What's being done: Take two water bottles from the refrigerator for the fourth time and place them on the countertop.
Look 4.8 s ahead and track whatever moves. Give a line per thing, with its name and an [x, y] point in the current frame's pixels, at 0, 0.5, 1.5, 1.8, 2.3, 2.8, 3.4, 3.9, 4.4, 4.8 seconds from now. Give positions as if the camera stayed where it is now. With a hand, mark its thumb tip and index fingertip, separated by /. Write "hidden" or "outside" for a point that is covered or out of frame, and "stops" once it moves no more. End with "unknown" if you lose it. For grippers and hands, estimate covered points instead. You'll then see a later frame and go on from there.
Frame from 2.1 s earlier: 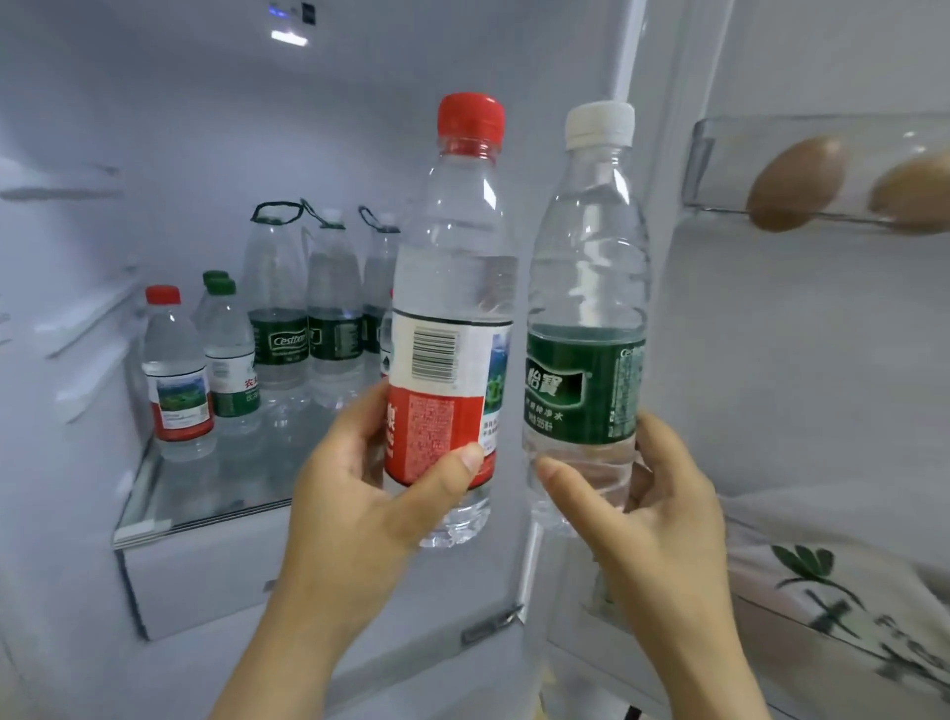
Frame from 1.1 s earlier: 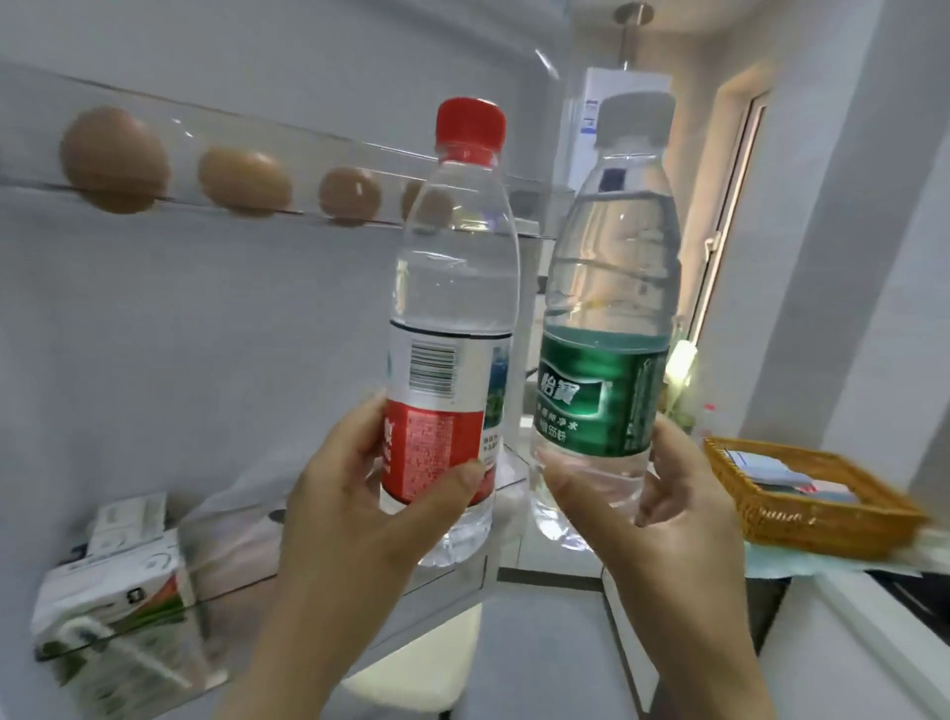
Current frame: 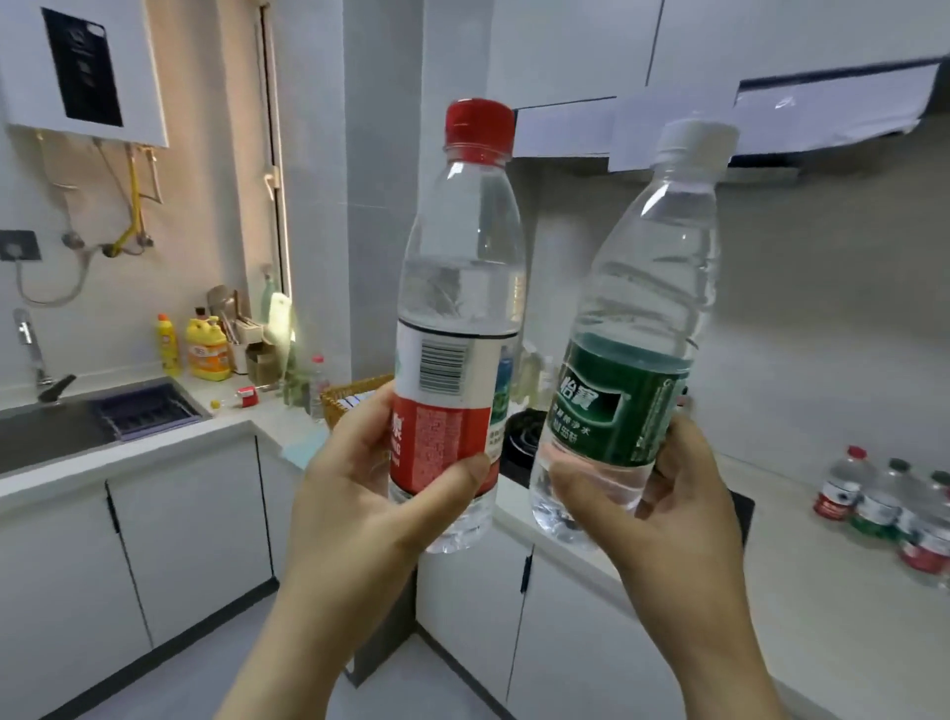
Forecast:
red-capped water bottle: [457, 333] [669, 370] [903, 370] [861, 338] [881, 341] [917, 359] [872, 402] [839, 449] [817, 483] [812, 497]
white-capped water bottle with green label: [631, 338] [848, 399] outside outside outside outside outside [947, 456] [911, 485] [889, 501]
left hand: [492, 484]/[458, 391] [697, 497]/[661, 416] [935, 455]/[899, 407] [878, 399]/[858, 367] [898, 388]/[880, 362] [948, 408]/[921, 381] [899, 438]/[875, 419] [857, 485]/[839, 459] [837, 511]/[817, 489] [828, 523]/[808, 503]
right hand: [548, 483]/[597, 410] [746, 531]/[812, 476] outside [909, 430]/outside [927, 409]/outside outside [933, 462]/outside [901, 502]/[930, 485] [876, 536]/[900, 521] [855, 546]/[881, 535]

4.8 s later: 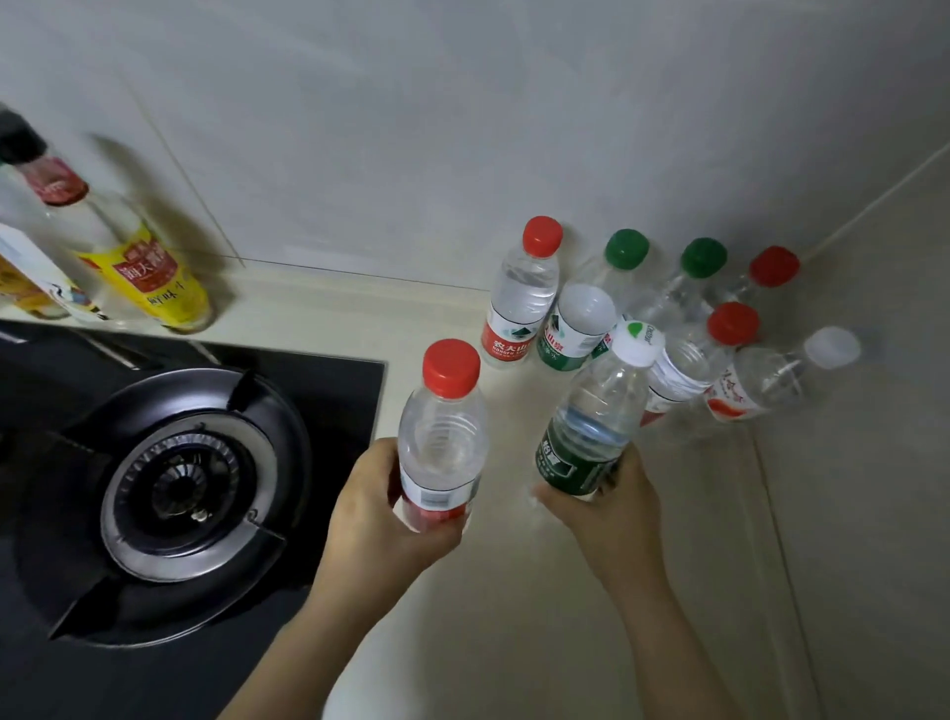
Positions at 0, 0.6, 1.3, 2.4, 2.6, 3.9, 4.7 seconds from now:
red-capped water bottle: [442, 439] [445, 419] [442, 413] [497, 359] [509, 341] [530, 358] [530, 358]
white-capped water bottle with green label: [595, 416] [606, 356] [602, 361] stops
left hand: [474, 517]/[435, 462] [475, 495]/[441, 444] [476, 489]/[444, 432] [528, 418]/[495, 380] [536, 398]/[503, 361] [497, 448]/[468, 396] [254, 560]/[217, 413]
right hand: [532, 493]/[577, 440] [541, 396]/[598, 369] [544, 398]/[581, 385] [559, 508]/[585, 474] [560, 512]/[585, 476] [562, 513]/[585, 472] [543, 521]/[562, 375]

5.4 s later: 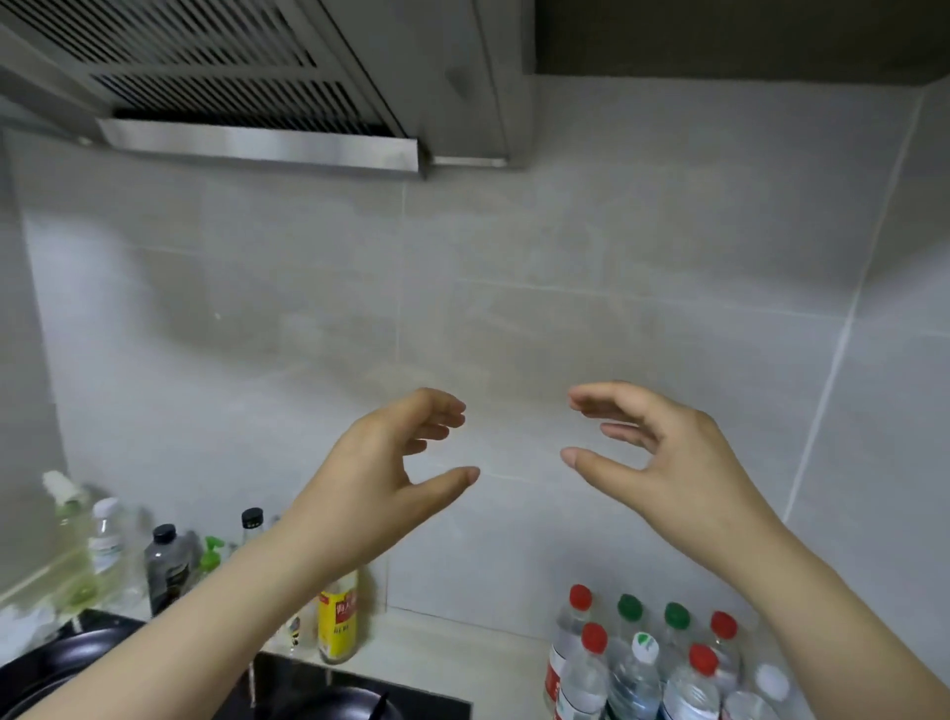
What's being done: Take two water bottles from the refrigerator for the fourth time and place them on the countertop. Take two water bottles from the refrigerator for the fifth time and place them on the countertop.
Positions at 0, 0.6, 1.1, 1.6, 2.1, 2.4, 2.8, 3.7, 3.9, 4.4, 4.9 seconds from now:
left hand: [475, 467]/[467, 412] [280, 447]/[255, 342] unknown
right hand: [565, 454]/[564, 396] [434, 398]/[423, 319] unknown

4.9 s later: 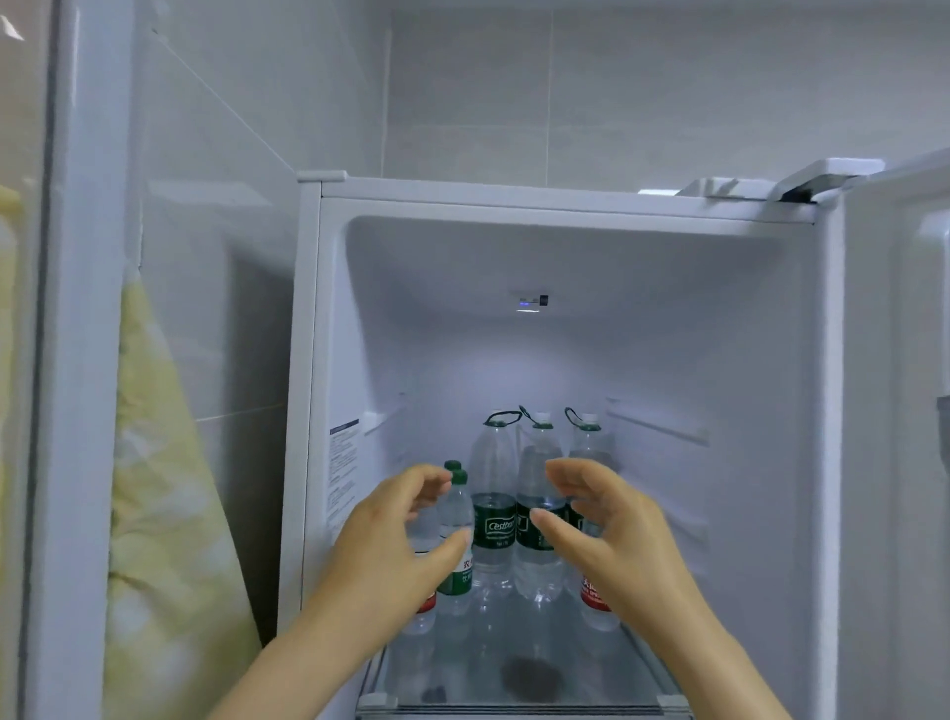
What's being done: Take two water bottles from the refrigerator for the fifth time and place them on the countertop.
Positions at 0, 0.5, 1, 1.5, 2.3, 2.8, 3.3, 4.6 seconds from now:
red-capped water bottle: [422, 572] [422, 572] [422, 572] [422, 572] [426, 536] [438, 545] [438, 562] [541, 545]
green-capped water bottle: [456, 543] [456, 543] [456, 543] [456, 543] [476, 531] [495, 543] [502, 561] [638, 554]
left hand: [470, 530]/[460, 479] [458, 471]/[443, 441] [445, 475]/[427, 448] [439, 497]/[417, 462] [439, 524]/[420, 489] [451, 529]/[447, 501] [457, 582]/[438, 545] [571, 570]/[551, 539]
right hand: [535, 514]/[543, 464] [500, 449]/[506, 418] [472, 473]/[475, 447] [460, 486]/[450, 458] [474, 522]/[479, 496] [486, 516]/[490, 510] [485, 577]/[500, 538] [612, 587]/[638, 557]

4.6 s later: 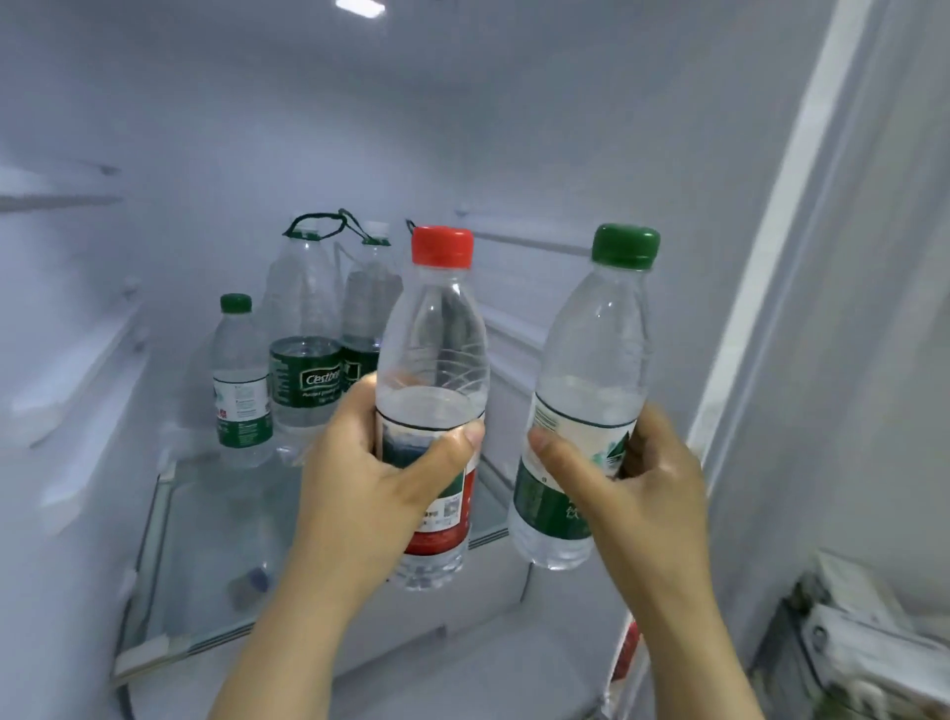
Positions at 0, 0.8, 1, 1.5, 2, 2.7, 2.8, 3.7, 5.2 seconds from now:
red-capped water bottle: [432, 408] outside outside hidden hidden hidden hidden hidden hidden
green-capped water bottle: [583, 401] outside hidden hidden hidden hidden hidden hidden hidden
left hand: [475, 435]/[442, 396] outside outside unknown
right hand: [534, 447]/[571, 403] outside outside unknown

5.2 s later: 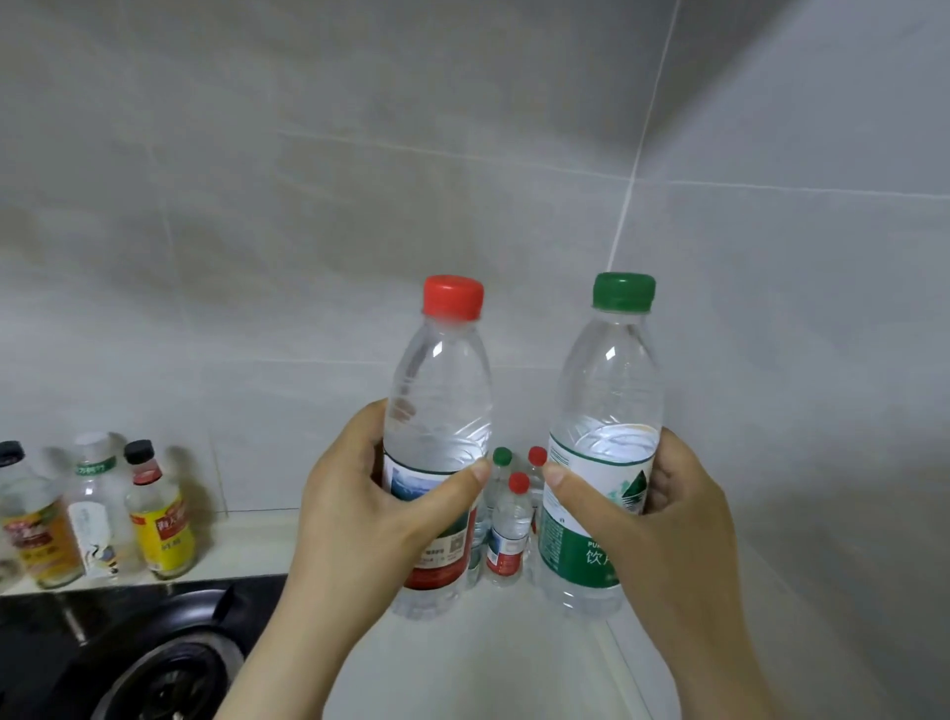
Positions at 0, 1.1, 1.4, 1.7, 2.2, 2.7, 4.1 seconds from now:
red-capped water bottle: [438, 448] [488, 550] [480, 576] [477, 582] [480, 578] [486, 571] [526, 550]
green-capped water bottle: [601, 445] [570, 541] [567, 571] [570, 568] [566, 549] stops
left hand: [488, 477]/[454, 428] [512, 581]/[496, 535] [503, 613]/[487, 570] [502, 622]/[484, 578] [503, 619]/[487, 576] [509, 612]/[493, 567] [547, 573]/[519, 541]
right hand: [545, 488]/[584, 450] [547, 577]/[569, 545] [541, 606]/[568, 577] [545, 593]/[572, 570] [539, 572]/[572, 549] [549, 589]/[577, 564] [577, 658]/[584, 631]

